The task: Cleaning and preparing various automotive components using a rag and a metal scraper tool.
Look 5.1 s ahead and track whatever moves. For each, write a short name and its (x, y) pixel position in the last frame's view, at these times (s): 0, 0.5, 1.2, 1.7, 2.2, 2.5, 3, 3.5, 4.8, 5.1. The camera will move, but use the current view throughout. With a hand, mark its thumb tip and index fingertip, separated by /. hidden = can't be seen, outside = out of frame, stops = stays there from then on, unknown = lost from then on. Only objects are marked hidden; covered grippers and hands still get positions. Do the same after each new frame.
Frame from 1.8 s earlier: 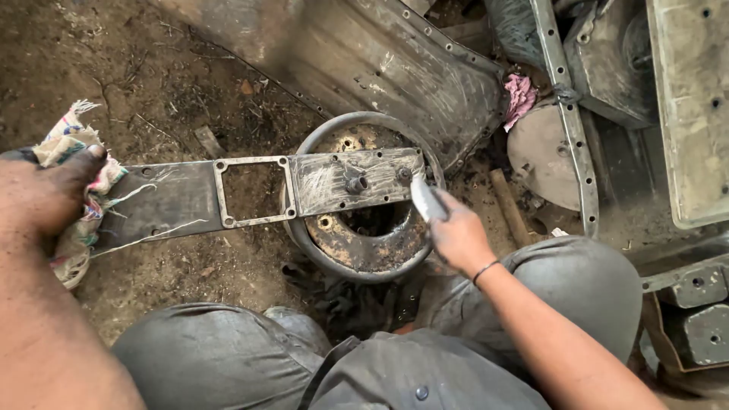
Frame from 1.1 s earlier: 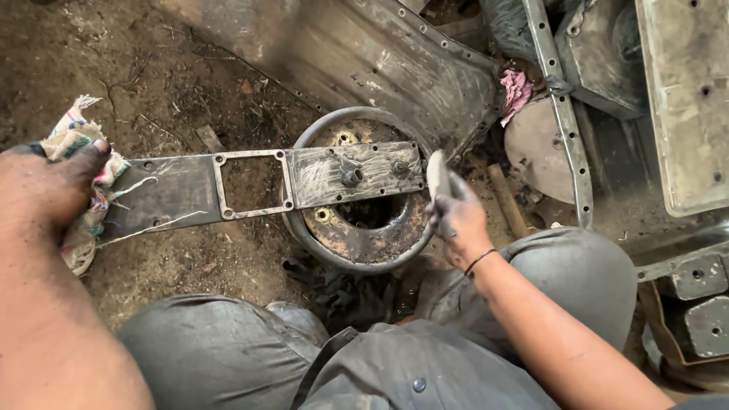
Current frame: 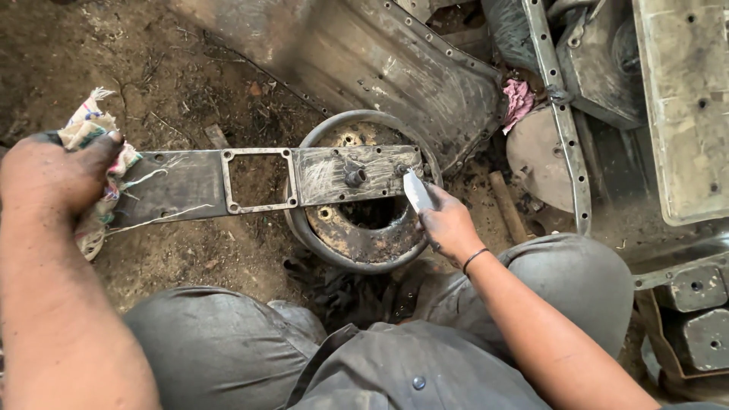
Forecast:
metal scraper blade: (418, 192) (440, 176) (426, 169) (413, 164) (431, 169) (433, 174) (458, 169) (438, 170) (427, 181) (421, 179)
frayed white patterned rag: (101, 159) (103, 155) (106, 147) (107, 148) (107, 144) (103, 144) (103, 144) (101, 140) (96, 145) (93, 146)
left hand: (117, 145)/(86, 170) (118, 139)/(84, 158) (122, 135)/(83, 156) (124, 135)/(86, 152) (122, 133)/(81, 152) (118, 135)/(79, 157) (120, 132)/(84, 150) (117, 130)/(81, 147) (112, 134)/(77, 156) (109, 135)/(78, 151)
right hand: (424, 213)/(422, 185) (452, 193)/(450, 167) (448, 163)/(426, 153) (433, 160)/(420, 152) (461, 162)/(444, 168) (455, 175)/(440, 171) (467, 162)/(455, 156) (452, 168)/(439, 167) (445, 192)/(444, 170) (434, 204)/(434, 177)

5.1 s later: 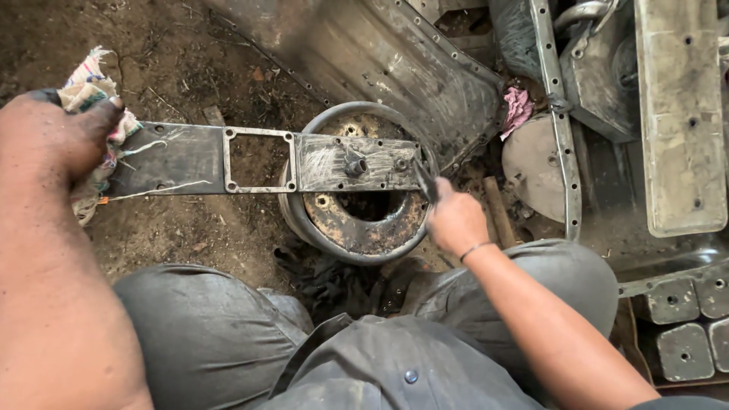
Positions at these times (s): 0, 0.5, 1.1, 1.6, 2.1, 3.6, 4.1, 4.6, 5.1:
long metal cover plate with square cutout: (263, 162) (264, 167) (250, 181) (248, 185) (251, 182) (249, 180) (251, 178) stops
metal scraper blade: (426, 182) (427, 181) (409, 167) (406, 168) (416, 171) (419, 179) (419, 181) (419, 190) (419, 174)
frayed white patterned rag: (100, 121) (105, 130) (71, 155) (70, 158) (78, 153) (75, 149) (76, 147) (80, 149) (87, 150)
left hand: (118, 110)/(83, 124) (121, 117)/(79, 132) (89, 132)/(32, 148) (92, 138)/(54, 159) (94, 137)/(39, 164) (96, 129)/(42, 150) (99, 136)/(40, 166) (99, 131)/(49, 161) (112, 137)/(56, 160)
right hand: (438, 207)/(438, 181) (436, 205)/(440, 178) (419, 185)/(421, 157) (421, 185)/(414, 157) (422, 192)/(410, 160) (428, 205)/(425, 172) (429, 209)/(422, 177) (429, 209)/(420, 181) (420, 188)/(424, 172)

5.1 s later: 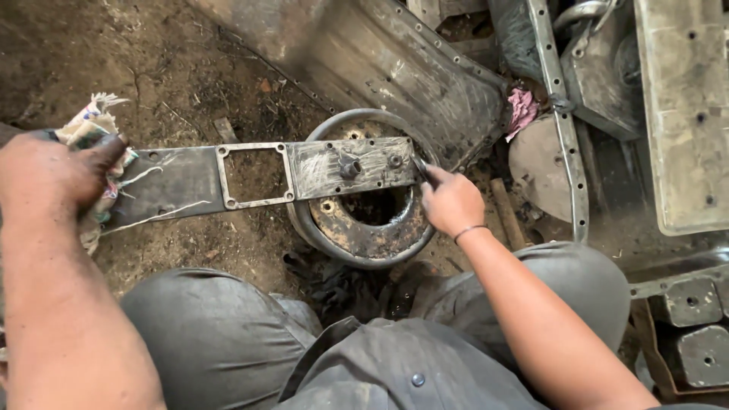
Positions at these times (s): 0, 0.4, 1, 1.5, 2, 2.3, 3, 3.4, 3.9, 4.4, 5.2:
metal scraper blade: (424, 172) (425, 161) (432, 180) (430, 168) (429, 189) (423, 194) (413, 195) (396, 210) (391, 208) (394, 203) (376, 210)
right hand: (425, 187)/(429, 170) (426, 175)/(430, 159) (432, 195)/(436, 180) (433, 187)/(435, 171) (427, 200)/(430, 180) (422, 207)/(427, 184) (403, 212)/(413, 189) (393, 221)/(400, 193) (391, 225)/(395, 200) (397, 214)/(402, 189) (379, 224)/(377, 190)

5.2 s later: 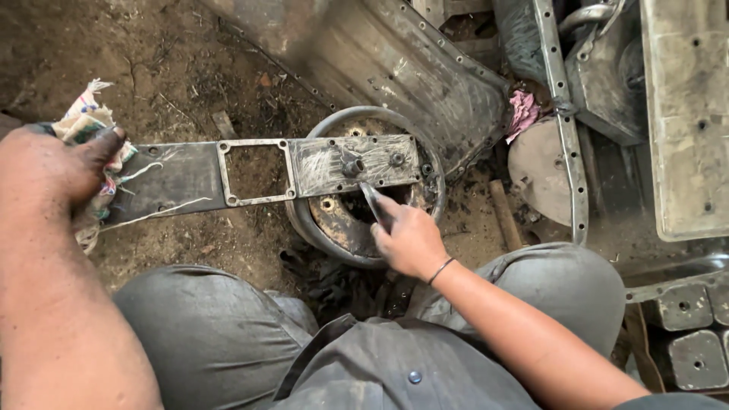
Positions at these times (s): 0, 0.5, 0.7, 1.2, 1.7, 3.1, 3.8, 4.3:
metal scraper blade: (375, 206) (373, 202) (366, 207) (379, 205) (382, 205) (392, 199) (421, 184) (420, 182)
left hand: (120, 134)/(60, 160) (122, 138)/(63, 157) (123, 129)/(68, 153) (123, 133)/(67, 158) (129, 134)/(71, 154) (121, 133)/(73, 153) (122, 136)/(68, 155) (121, 132)/(69, 159)
right hand: (378, 220)/(376, 186) (371, 224)/(372, 188) (372, 226)/(371, 192) (382, 215)/(383, 184) (384, 220)/(387, 193) (386, 217)/(390, 191) (410, 201)/(420, 182) (412, 201)/(421, 183)

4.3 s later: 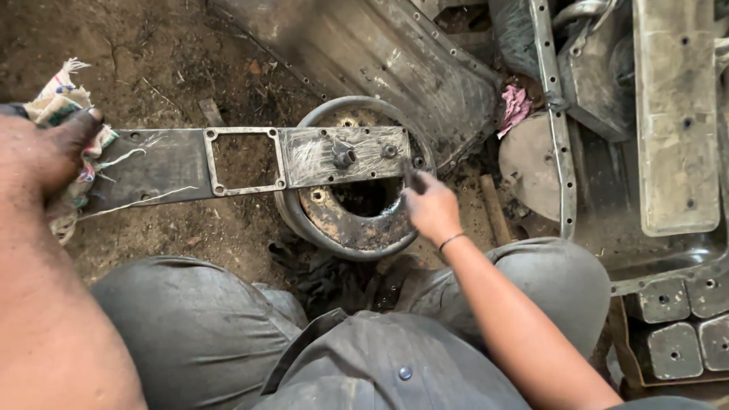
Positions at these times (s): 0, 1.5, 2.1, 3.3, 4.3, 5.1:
metal scraper blade: (411, 177) (418, 182) (411, 185) (410, 179) (417, 166) (415, 153)
frayed white patterned rag: (72, 131) (77, 131) (75, 133) (79, 132) (86, 122) (83, 126)
left hand: (99, 119)/(42, 147) (100, 119)/(43, 139) (97, 119)/(37, 143) (98, 120)/(42, 147) (107, 120)/(57, 135) (106, 122)/(57, 140)
right hand: (403, 195)/(412, 177) (411, 195)/(418, 177) (406, 199)/(412, 179) (406, 192)/(411, 170) (412, 184)/(419, 163) (412, 166)/(418, 146)

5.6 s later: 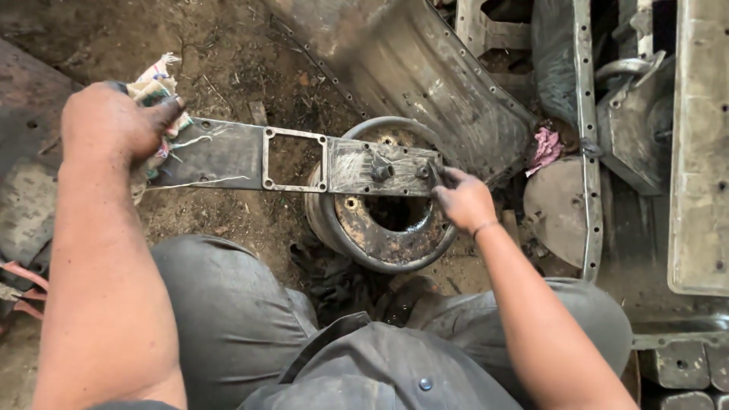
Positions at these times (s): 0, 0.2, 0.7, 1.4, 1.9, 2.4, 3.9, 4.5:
long metal cover plate with square cutout: (296, 161) (296, 162) (297, 163) (295, 162) (295, 162) (296, 164) (294, 166) (323, 171)
metal scraper blade: (437, 175) (434, 182) (430, 172) (427, 170) (426, 169) (431, 173) (441, 176) (422, 180)
frayed white patterned rag: (160, 108) (159, 113) (161, 113) (158, 109) (157, 108) (158, 110) (156, 115) (137, 75)
left hand: (180, 109)/(132, 122) (177, 107)/(137, 117) (183, 110)/(138, 119) (180, 107)/(131, 117) (181, 107)/(130, 117) (180, 106)/(130, 120) (179, 107)/(133, 120) (145, 85)/(147, 101)
right hand: (437, 194)/(443, 175) (434, 192)/(440, 173) (431, 184)/(439, 165) (426, 184)/(434, 170) (422, 182)/(431, 165) (427, 180)/(436, 163) (438, 184)/(450, 168) (423, 198)/(433, 169)

